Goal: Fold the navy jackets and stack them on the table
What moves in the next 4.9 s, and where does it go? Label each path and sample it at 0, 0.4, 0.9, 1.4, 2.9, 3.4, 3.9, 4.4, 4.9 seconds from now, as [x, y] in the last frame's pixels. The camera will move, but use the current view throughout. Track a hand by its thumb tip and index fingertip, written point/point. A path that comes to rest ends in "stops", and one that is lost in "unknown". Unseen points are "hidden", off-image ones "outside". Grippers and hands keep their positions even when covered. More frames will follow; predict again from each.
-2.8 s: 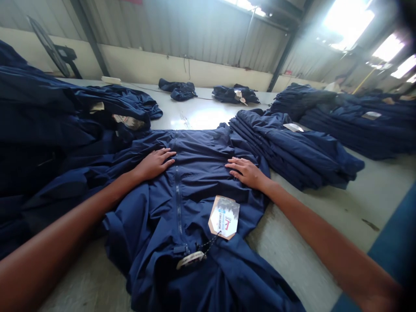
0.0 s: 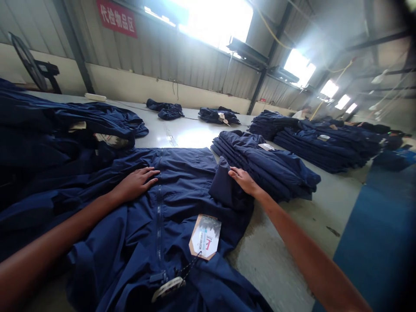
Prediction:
navy zip jacket with hang tag: [176, 222] [174, 222] [175, 218] [176, 217] [179, 220] [181, 221] [176, 223] [178, 226] [184, 228]
left hand: [157, 179]/[159, 172] [158, 179]/[159, 172] [155, 179]/[159, 171] [155, 179]/[159, 172] [157, 179]/[160, 174] [157, 180]/[161, 173] [154, 171]/[158, 168] [179, 207]/[186, 192] [184, 219]/[188, 199]
right hand: [226, 172]/[225, 171] [238, 160]/[238, 157] [294, 128]/[291, 127] [270, 143]/[272, 143] [184, 84]/[181, 88] [215, 153]/[213, 146] [221, 186]/[220, 172] [231, 196]/[228, 185] [211, 200]/[210, 186]

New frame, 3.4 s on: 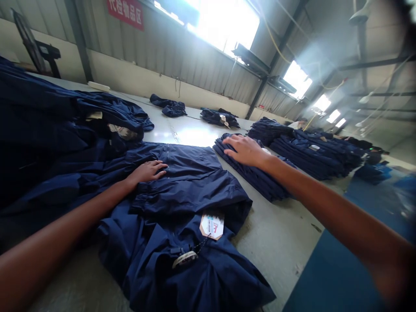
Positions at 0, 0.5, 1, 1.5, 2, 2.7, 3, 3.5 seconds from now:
left hand: [165, 173]/[167, 167] [166, 164]/[166, 162] [187, 198]/[192, 186] [192, 208]/[194, 192] [103, 167]/[98, 159] [163, 211]/[167, 198] [169, 239]/[173, 231] [168, 242]/[173, 233]
right hand: [224, 151]/[221, 145] [224, 182]/[224, 170] [233, 191]/[230, 183] [215, 195]/[213, 182] [188, 195]/[183, 186] [183, 165]/[173, 164] [178, 182]/[181, 167] [205, 159]/[205, 153]

